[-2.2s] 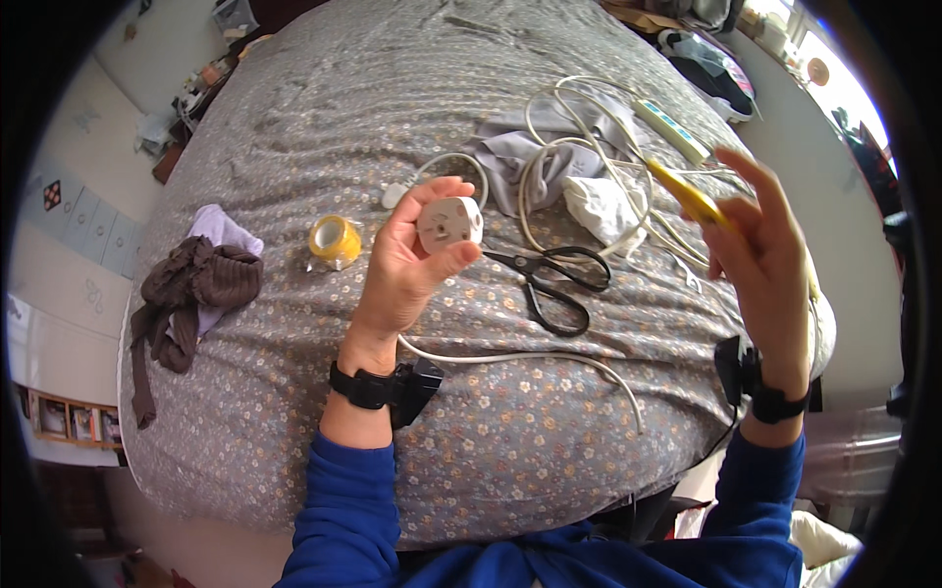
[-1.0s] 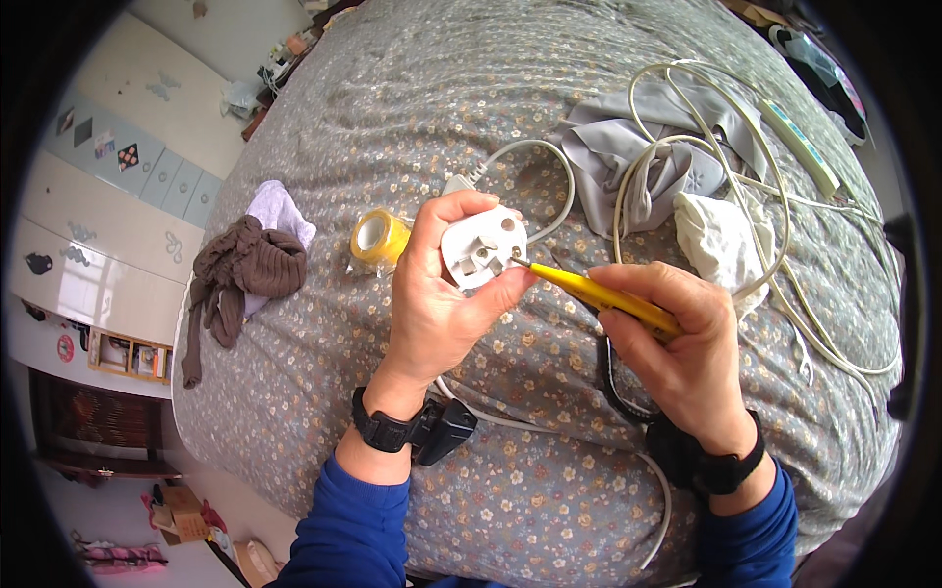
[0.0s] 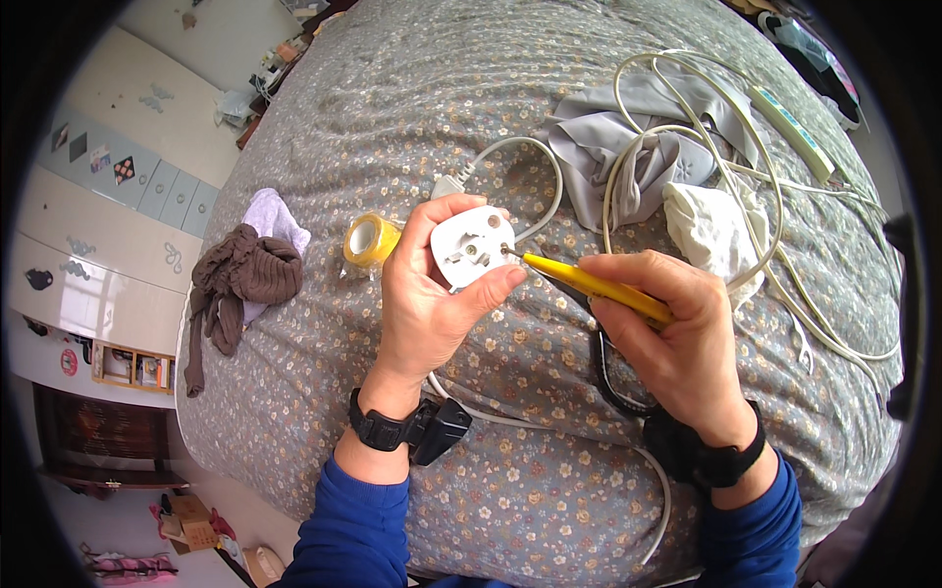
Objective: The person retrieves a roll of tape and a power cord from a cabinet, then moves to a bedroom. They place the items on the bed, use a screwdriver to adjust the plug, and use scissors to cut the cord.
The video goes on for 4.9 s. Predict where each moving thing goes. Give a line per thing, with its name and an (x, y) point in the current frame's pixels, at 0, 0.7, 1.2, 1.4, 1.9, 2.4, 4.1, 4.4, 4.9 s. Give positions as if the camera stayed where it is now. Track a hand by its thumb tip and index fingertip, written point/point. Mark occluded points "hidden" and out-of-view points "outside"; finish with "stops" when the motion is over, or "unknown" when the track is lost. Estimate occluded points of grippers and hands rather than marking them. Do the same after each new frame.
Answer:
white three-pin plug adapter: (473, 245) (476, 247) (478, 248) (479, 252) (482, 250) (484, 253) stops
right hand: (606, 302)/(591, 268) (611, 301)/(594, 268) (611, 302)/(596, 269) (611, 308)/(598, 277) (609, 310)/(613, 285) (595, 315)/(592, 293) (605, 299)/(583, 315) (598, 306)/(582, 298) (602, 320)/(597, 278)

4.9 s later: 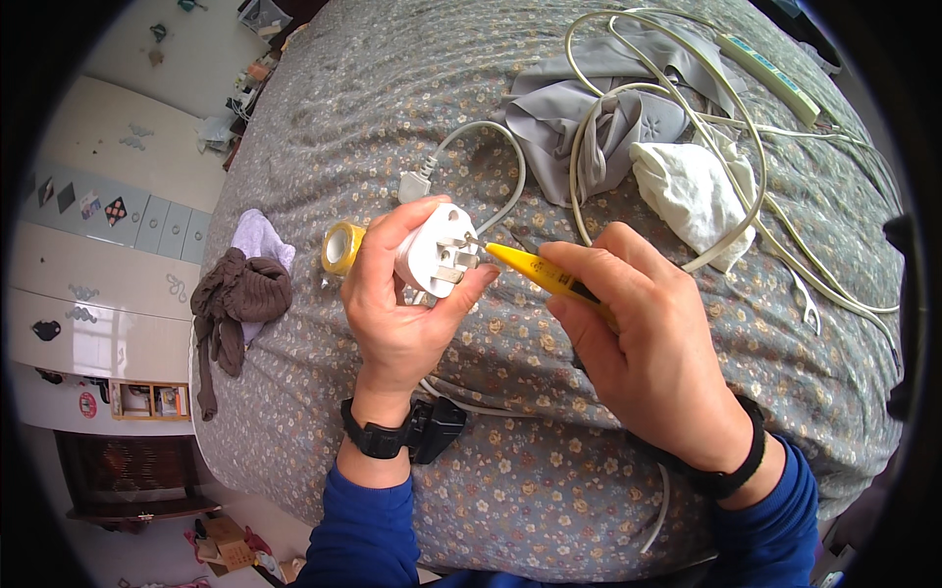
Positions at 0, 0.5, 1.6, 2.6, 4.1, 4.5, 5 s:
white three-pin plug adapter: (437, 250) (439, 250) (444, 252) (323, 220) stops
yellow screwdriver: (548, 275) (538, 276) (551, 286) (830, 146) (794, 164) stops
short white power cord with plug: (425, 385) (425, 385) (425, 385) (425, 385) (407, 364) (341, 378) (316, 356)
left hand: (490, 270)/(432, 204) (492, 272)/(434, 207) (497, 279)/(440, 210) (589, 429)/(606, 379) (591, 483)/(628, 443) (612, 428)/(620, 408) (544, 299)/(558, 279)
right hand: (571, 301)/(559, 257) (549, 309)/(556, 267) (560, 311)/(548, 264) (838, 136)/(820, 106) (682, 177)/(698, 156) (772, 204)/(776, 174) (562, 249)/(541, 240)

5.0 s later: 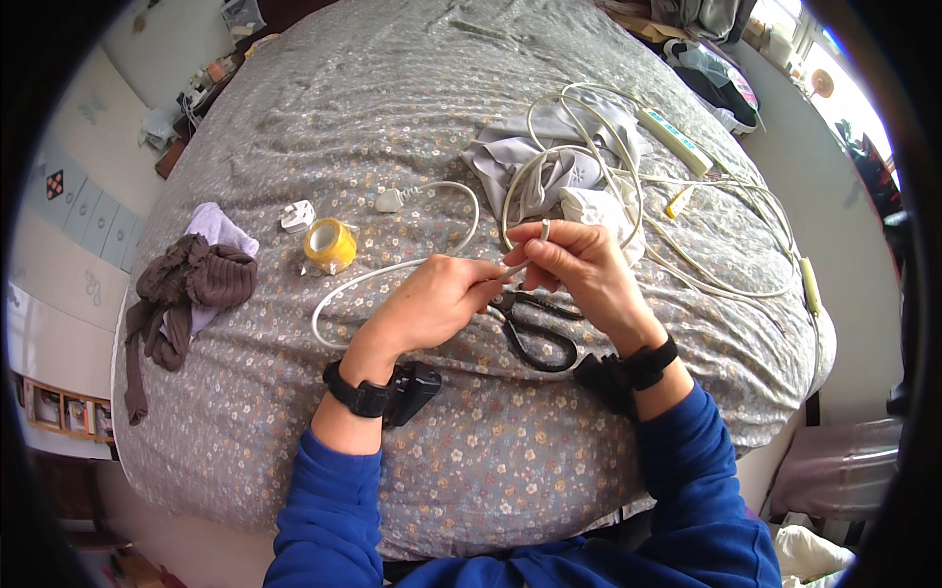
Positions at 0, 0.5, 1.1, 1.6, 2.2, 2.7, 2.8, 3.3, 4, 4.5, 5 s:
black-handled scissors: (523, 316) (523, 316) (512, 321) (521, 310) (572, 271) (594, 394) (634, 362) (809, 367) (819, 296) (819, 263) (618, 188)
short white power cord with plug: (316, 320) (364, 283) (330, 278) (281, 313) (310, 361) (337, 400) (311, 381) (324, 363) (445, 353) (391, 384) (316, 426)
power strip with long off-white cable: (618, 173) (618, 173) (618, 173) (618, 173) (618, 173) (618, 173) (618, 173) (618, 173) (616, 268) (492, 223) (485, 226)
white cloth: (601, 216) (601, 216) (601, 216) (601, 216) (601, 216) (601, 216) (601, 216) (601, 216) (601, 216) (441, 154) (431, 173)
light gray garment: (548, 154) (548, 154) (548, 154) (548, 154) (548, 154) (548, 154) (548, 154) (548, 154) (548, 154) (536, 145) (523, 157)
left hand: (506, 283)/(513, 272) (525, 275)/(534, 253) (504, 275)/(505, 264) (490, 227)/(507, 230) (439, 231)/(456, 209) (458, 323)/(479, 325) (435, 324)/(451, 319) (514, 309)/(514, 312) (641, 296)/(620, 257) (454, 230)/(431, 192) (503, 273)/(502, 255)
right hand: (528, 243)/(509, 240) (511, 274)/(506, 268) (509, 329)/(529, 296) (531, 330)/(540, 297) (551, 310)/(588, 276) (573, 416)/(618, 381) (617, 387)/(655, 350) (800, 361)/(808, 363) (809, 299)/(816, 298) (809, 259)/(810, 255) (604, 198)/(597, 181)

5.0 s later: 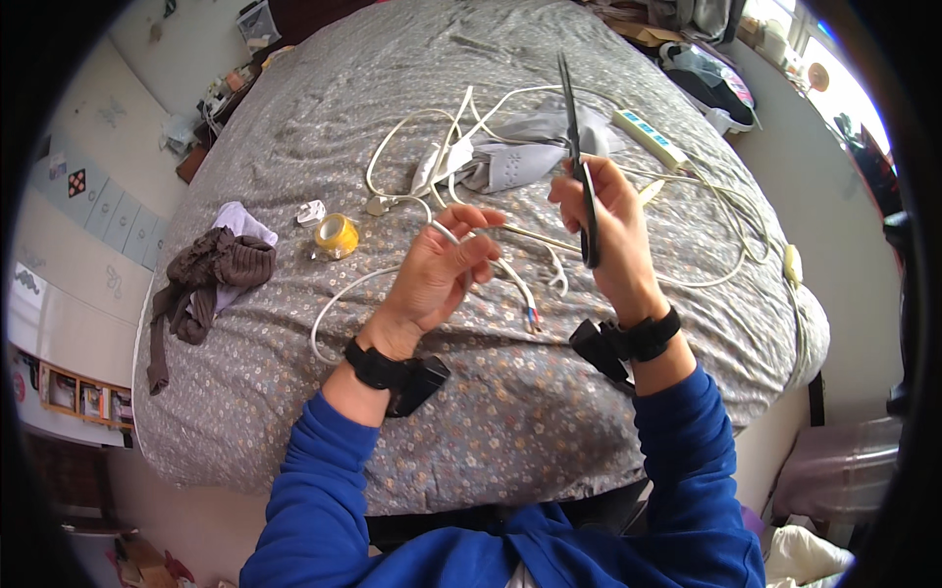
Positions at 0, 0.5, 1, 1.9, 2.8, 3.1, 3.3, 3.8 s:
black-handled scissors: (578, 169) (618, 184) (547, 218) (523, 246) (568, 220) (517, 250) stops
short white power cord with plug: (315, 331) (332, 296) (322, 291) (321, 288) (335, 282) stops
left hand: (480, 236)/(484, 225) (452, 212)/(474, 208) (467, 229)/(488, 226) (485, 251)/(497, 257) (489, 254)/(510, 273) (480, 250)/(503, 264) (483, 252)/(502, 268) (482, 253)/(497, 274)
right hand: (567, 178)/(568, 167) (608, 188)/(604, 189) (531, 251)/(560, 215) (506, 290)/(537, 236) (535, 241)/(584, 218) (501, 292)/(539, 243) (496, 296)/(535, 245) (498, 286)/(538, 243)

